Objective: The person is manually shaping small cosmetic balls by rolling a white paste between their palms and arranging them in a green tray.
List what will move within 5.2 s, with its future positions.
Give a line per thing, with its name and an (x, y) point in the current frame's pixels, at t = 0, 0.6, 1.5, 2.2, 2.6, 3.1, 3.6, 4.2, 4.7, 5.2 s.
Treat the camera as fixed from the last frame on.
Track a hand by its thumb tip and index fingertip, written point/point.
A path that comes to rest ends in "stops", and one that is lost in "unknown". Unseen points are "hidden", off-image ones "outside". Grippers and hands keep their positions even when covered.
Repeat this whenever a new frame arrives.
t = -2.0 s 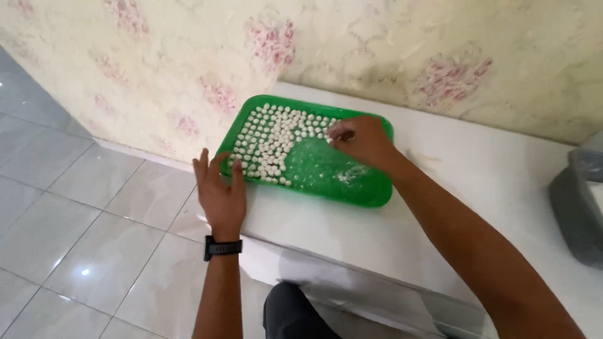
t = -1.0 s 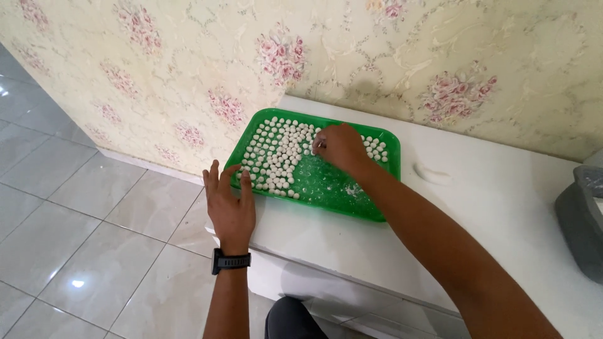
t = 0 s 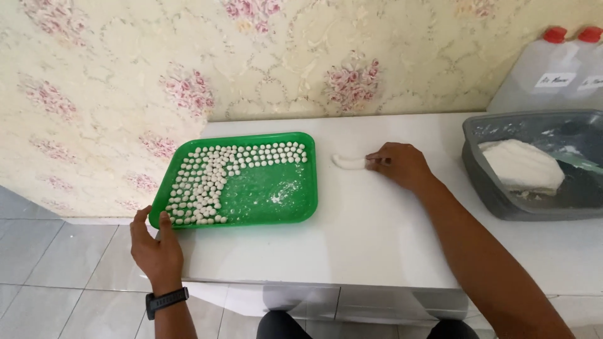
small white paste ball: hidden hidden hidden hidden (366, 160) (385, 142) (362, 267) (355, 283) (360, 291) hidden
left hand: (160, 216)/(149, 208) (161, 215)/(151, 209) (162, 216)/(156, 209) (163, 217)/(156, 210) (165, 217)/(157, 211) (155, 221)/(147, 212) (342, 233)/(369, 218) (326, 244)/(361, 225) (334, 248)/(374, 226) (341, 250)/(388, 231)
right hand: (366, 165)/(367, 162) (377, 153)/(375, 153) (376, 158)/(372, 154) (369, 162)/(366, 160) (370, 160)/(364, 159) (386, 144)/(386, 145) (379, 270)/(362, 261) (376, 323)/(359, 284) outside/(359, 303) outside/(365, 311)

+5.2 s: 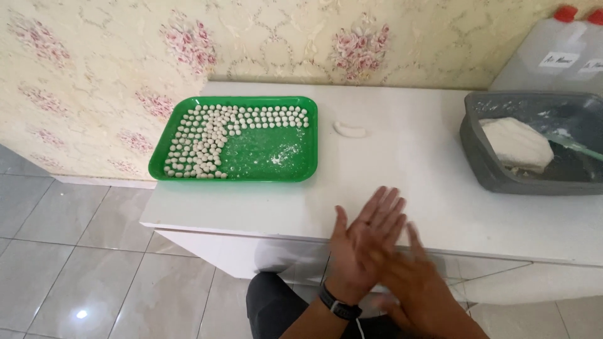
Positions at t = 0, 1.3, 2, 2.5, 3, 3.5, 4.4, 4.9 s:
small white paste ball: hidden (388, 179) hidden hidden hidden (385, 174) (258, 124) (248, 129)
left hand: (337, 206)/(385, 189) (260, 172)/(254, 152) (245, 170)/(245, 158) (239, 173)/(244, 162) (240, 173)/(245, 162) (200, 166)/(195, 150) (164, 162)/(159, 157) (161, 162)/(158, 159)
right hand: (368, 300)/(357, 258) (400, 188)/(388, 180) (368, 170)/(369, 138) (352, 177)/(348, 146) (354, 178)/(343, 149) (402, 174)/(395, 166) (260, 129)/(257, 120) (249, 129)/(247, 125)

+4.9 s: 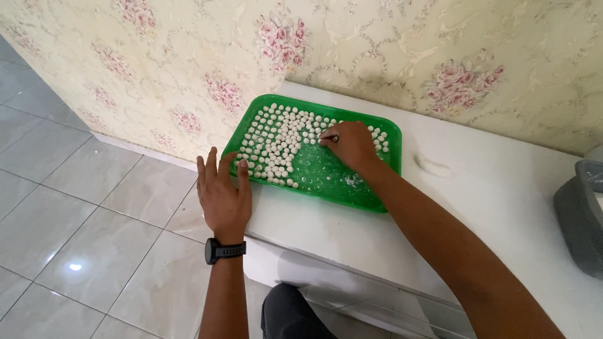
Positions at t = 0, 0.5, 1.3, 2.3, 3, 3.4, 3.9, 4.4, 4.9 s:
small white paste piece: hidden hidden hidden (454, 173) (458, 172) (490, 162) (461, 228) (402, 248) (403, 245)
left hand: (243, 160)/(236, 155) (243, 160)/(238, 155) (245, 166)/(243, 156) (328, 183)/(325, 167) (326, 183)/(325, 168) (326, 182)/(324, 168) (415, 231)/(422, 207) (386, 212)/(416, 209) (390, 209)/(415, 202)
right hand: (322, 141)/(321, 136) (327, 140)/(324, 133) (451, 177)/(451, 170) (457, 175)/(452, 174) (459, 174)/(454, 174) (494, 164)/(484, 164) (466, 232)/(461, 228) (484, 200)/(481, 194) (454, 178)/(452, 177)

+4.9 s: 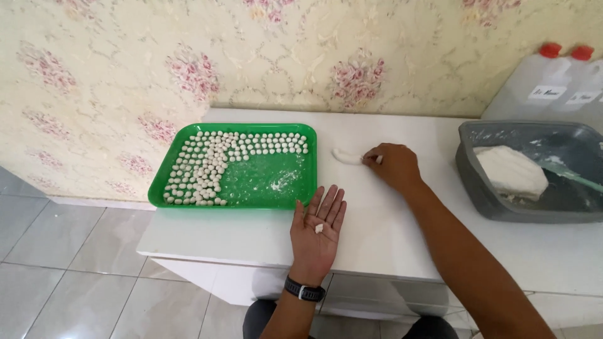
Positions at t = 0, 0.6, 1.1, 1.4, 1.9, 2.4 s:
small white paste piece: (318, 228) (317, 228) (320, 235) (328, 241) (344, 252) (357, 263)
left hand: (299, 199)/(323, 188) (295, 201)/(320, 186) (297, 205)/(324, 188) (313, 210)/(343, 195) (320, 215)/(352, 199) (334, 223)/(369, 214)
right hand: (365, 159)/(366, 159) (348, 204)/(341, 195) (336, 253)/(321, 242) (330, 269)/(319, 232) (354, 262)/(349, 226) (365, 249)/(336, 223)

